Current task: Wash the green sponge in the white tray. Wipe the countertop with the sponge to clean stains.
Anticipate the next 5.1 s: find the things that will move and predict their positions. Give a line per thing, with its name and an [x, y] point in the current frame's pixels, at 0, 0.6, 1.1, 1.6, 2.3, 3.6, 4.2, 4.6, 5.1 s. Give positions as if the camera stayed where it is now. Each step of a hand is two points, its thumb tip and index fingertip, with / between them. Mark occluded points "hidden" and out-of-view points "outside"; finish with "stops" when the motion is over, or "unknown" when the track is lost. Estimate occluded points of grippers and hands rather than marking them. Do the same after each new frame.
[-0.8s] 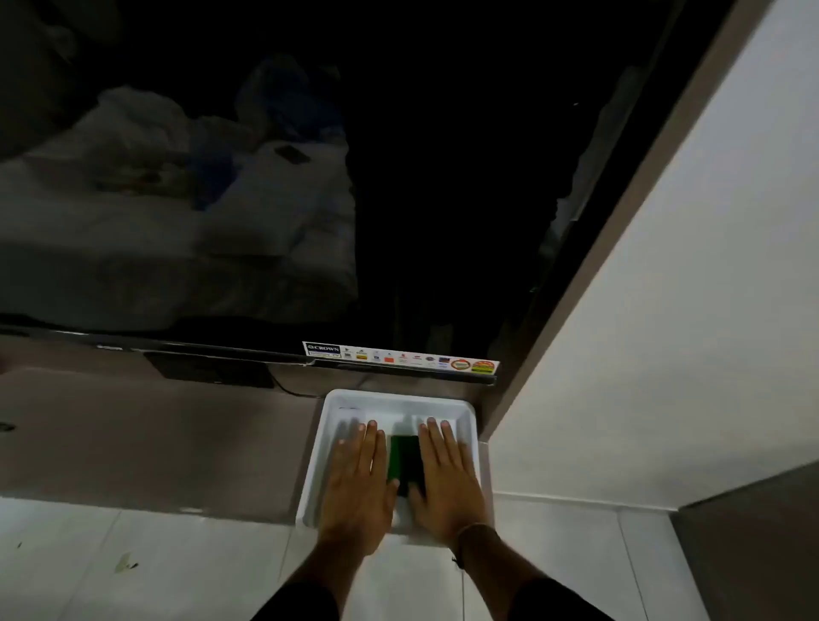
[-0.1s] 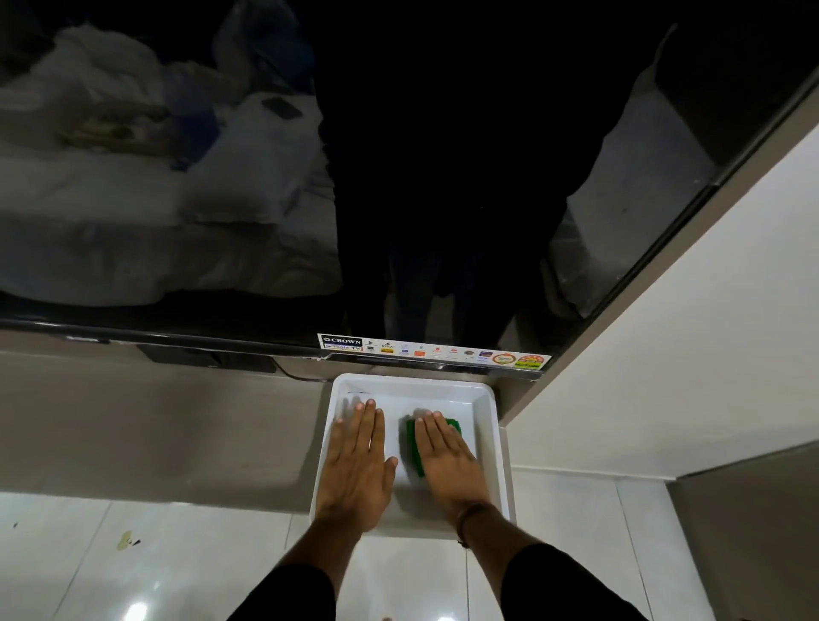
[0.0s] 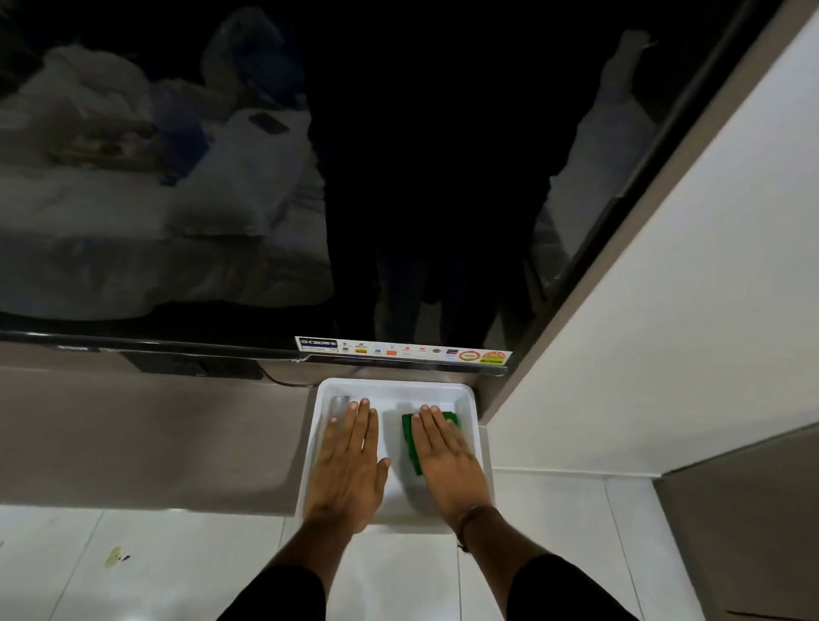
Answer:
green sponge: [429, 440] outside outside outside outside outside outside outside outside
left hand: [391, 452]/[369, 405] outside/[778, 518] outside outside outside outside outside outside outside
right hand: [424, 465]/[422, 412] outside outside outside outside outside outside outside outside

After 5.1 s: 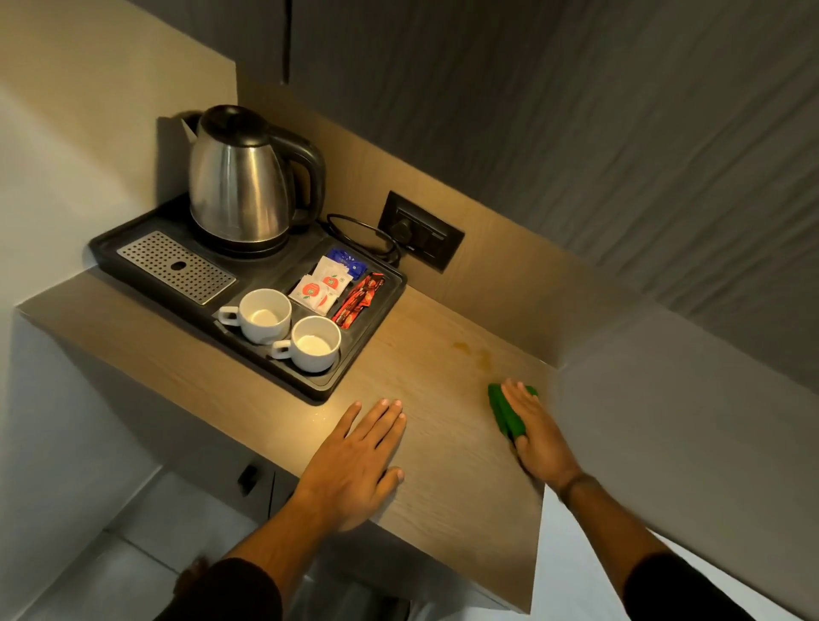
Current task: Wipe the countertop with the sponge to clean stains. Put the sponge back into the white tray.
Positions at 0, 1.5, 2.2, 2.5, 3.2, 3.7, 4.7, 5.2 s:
green sponge: [512, 408] [463, 402] [466, 406] [483, 455] [447, 467] [388, 495] hidden hidden
left hand: [403, 466]/[402, 415] [403, 463]/[400, 412] [402, 466]/[402, 415] [403, 466]/[404, 413] [400, 466]/[400, 412] [306, 543]/[298, 466] unknown
right hand: [525, 425]/[509, 378] [490, 428]/[452, 383] [472, 446]/[454, 390] [503, 483]/[478, 426] [444, 501]/[440, 437] [382, 528]/[382, 459] unknown

